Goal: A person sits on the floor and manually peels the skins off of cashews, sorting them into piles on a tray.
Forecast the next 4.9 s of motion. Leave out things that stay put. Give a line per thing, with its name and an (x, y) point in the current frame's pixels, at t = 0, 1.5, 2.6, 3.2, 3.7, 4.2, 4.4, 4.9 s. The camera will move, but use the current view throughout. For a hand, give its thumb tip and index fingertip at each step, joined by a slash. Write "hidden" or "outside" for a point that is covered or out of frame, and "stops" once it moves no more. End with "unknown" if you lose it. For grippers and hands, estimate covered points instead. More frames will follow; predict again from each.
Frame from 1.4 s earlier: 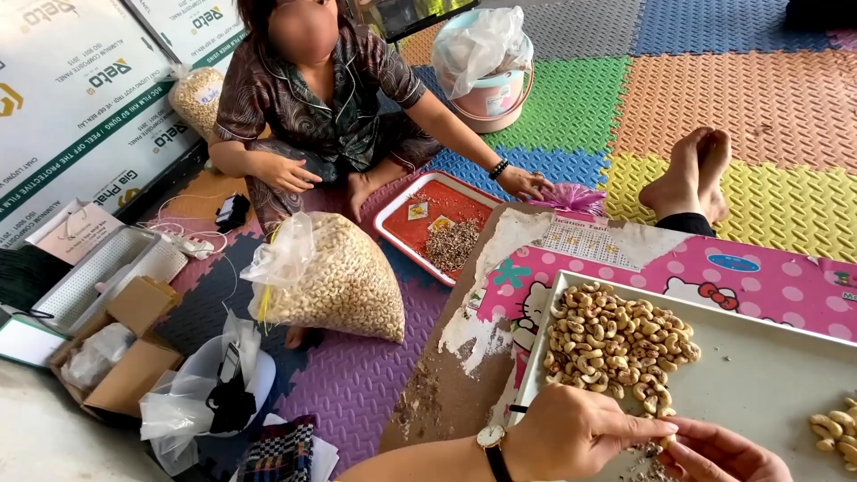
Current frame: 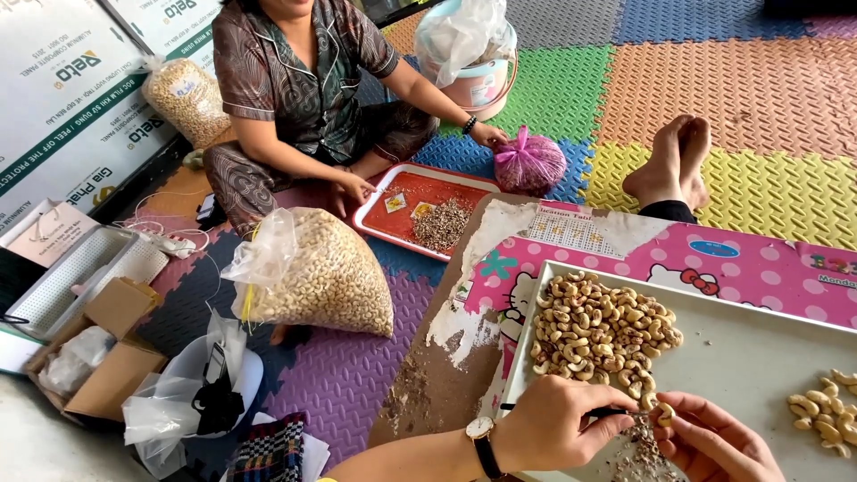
small black-handled peeling knife: (603, 411) (581, 415) stops
cashew nut: (664, 414) (645, 422) (646, 425) stops
left hand: (623, 424)/(631, 408) (616, 430)/(663, 412) (622, 432)/(666, 414) (616, 431)/(665, 417) (618, 431)/(660, 419) stops
right hand: (687, 422)/(661, 399) (653, 435)/(640, 401) (648, 441)/(636, 409) (648, 445)/(638, 409) (645, 447)/(636, 410) stops

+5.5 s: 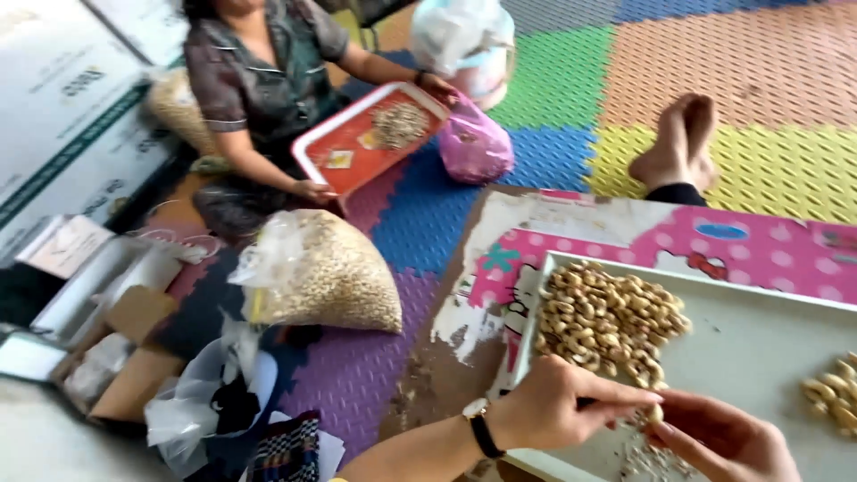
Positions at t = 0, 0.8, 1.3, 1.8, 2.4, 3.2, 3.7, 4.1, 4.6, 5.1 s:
left hand: (625, 416)/(651, 401) (624, 402)/(665, 374) (639, 414)/(672, 389) (638, 417)/(678, 397) (637, 418)/(679, 402) (635, 419)/(682, 406) (625, 418)/(679, 394) (637, 415)/(675, 389) (619, 412)/(672, 391) (635, 413)/(669, 386)
right hand: (665, 440)/(659, 400) (666, 426)/(648, 391) stops

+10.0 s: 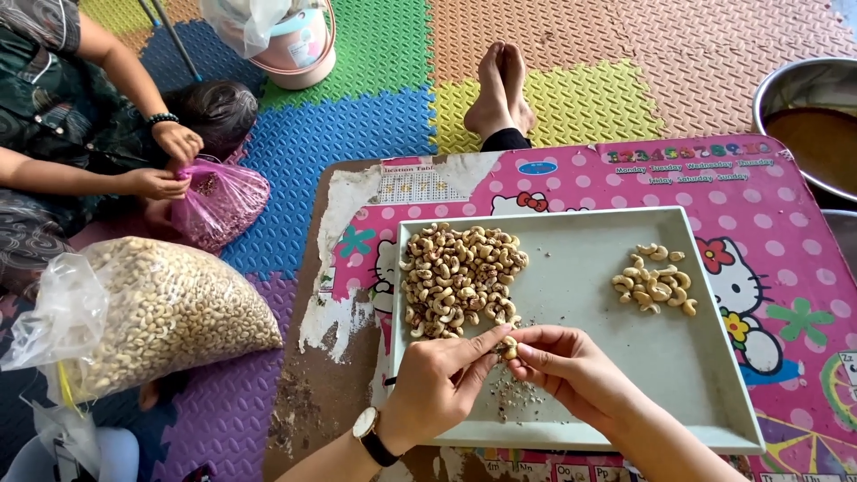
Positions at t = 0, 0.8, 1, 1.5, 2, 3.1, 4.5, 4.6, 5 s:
cashew nut: (509, 348) (515, 340) (532, 331) (539, 324) (542, 330) (537, 338) (508, 348) stops
left hand: (489, 361)/(508, 326) (475, 359)/(487, 337) (476, 360)/(482, 347) (475, 358)/(488, 329) (483, 362)/(497, 334) (479, 372)/(497, 338) (489, 366)/(504, 328) stops
right hand: (526, 352)/(509, 340) (542, 338)/(532, 334) (542, 336)/(532, 326) (569, 304)/(561, 301) (589, 294)/(577, 288) (549, 331)/(537, 319) (526, 350)/(507, 339) stops

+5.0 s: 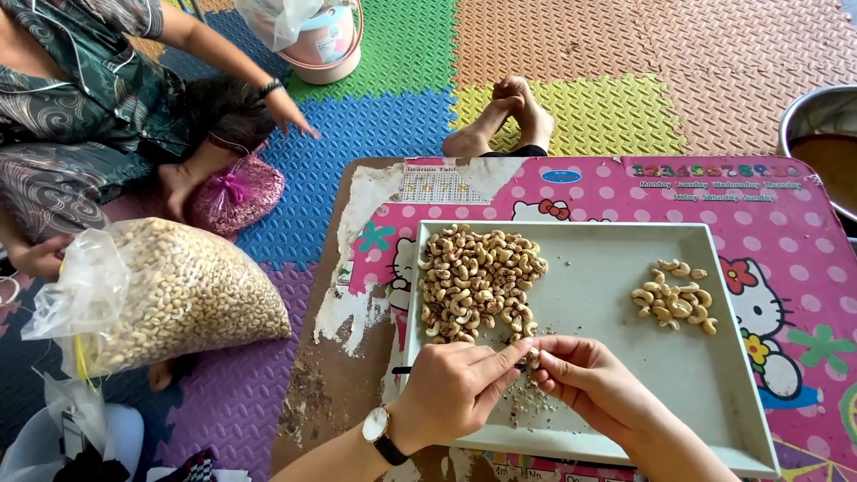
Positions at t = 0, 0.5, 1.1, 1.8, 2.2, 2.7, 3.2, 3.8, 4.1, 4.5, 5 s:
right hand: (546, 360)/(527, 348) (545, 363)/(526, 348) (547, 359)/(528, 347) (549, 356)/(530, 343) (550, 351)/(531, 343) (550, 348)/(529, 319) (545, 355)/(539, 342) stops

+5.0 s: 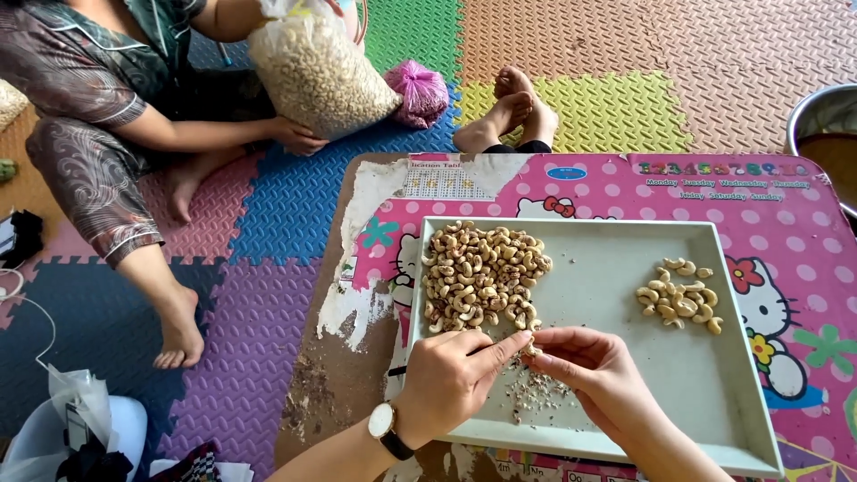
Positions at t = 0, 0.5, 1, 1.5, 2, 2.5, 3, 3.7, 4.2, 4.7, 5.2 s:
small black-handled peeling knife: (469, 357) (471, 358) (470, 361) (473, 367) (476, 370) (474, 369) (482, 366) (487, 361) (473, 362) stops
cashew nut: (529, 348) (531, 348) (536, 345) (535, 358) (539, 365) (540, 365) (539, 362) (538, 355) stops
left hand: (499, 358)/(528, 331) (501, 357)/(529, 332) (506, 364)/(529, 340) (512, 369)/(539, 339) (514, 381)/(544, 346) (515, 376)/(538, 346) (504, 376)/(541, 347) (505, 370)/(539, 344) (498, 355)/(518, 320) (506, 367)/(530, 337) (511, 366)/(530, 333)
right hand: (544, 364)/(535, 339) (547, 361)/(535, 336) (552, 348)/(541, 327) (550, 355)/(530, 341) stops

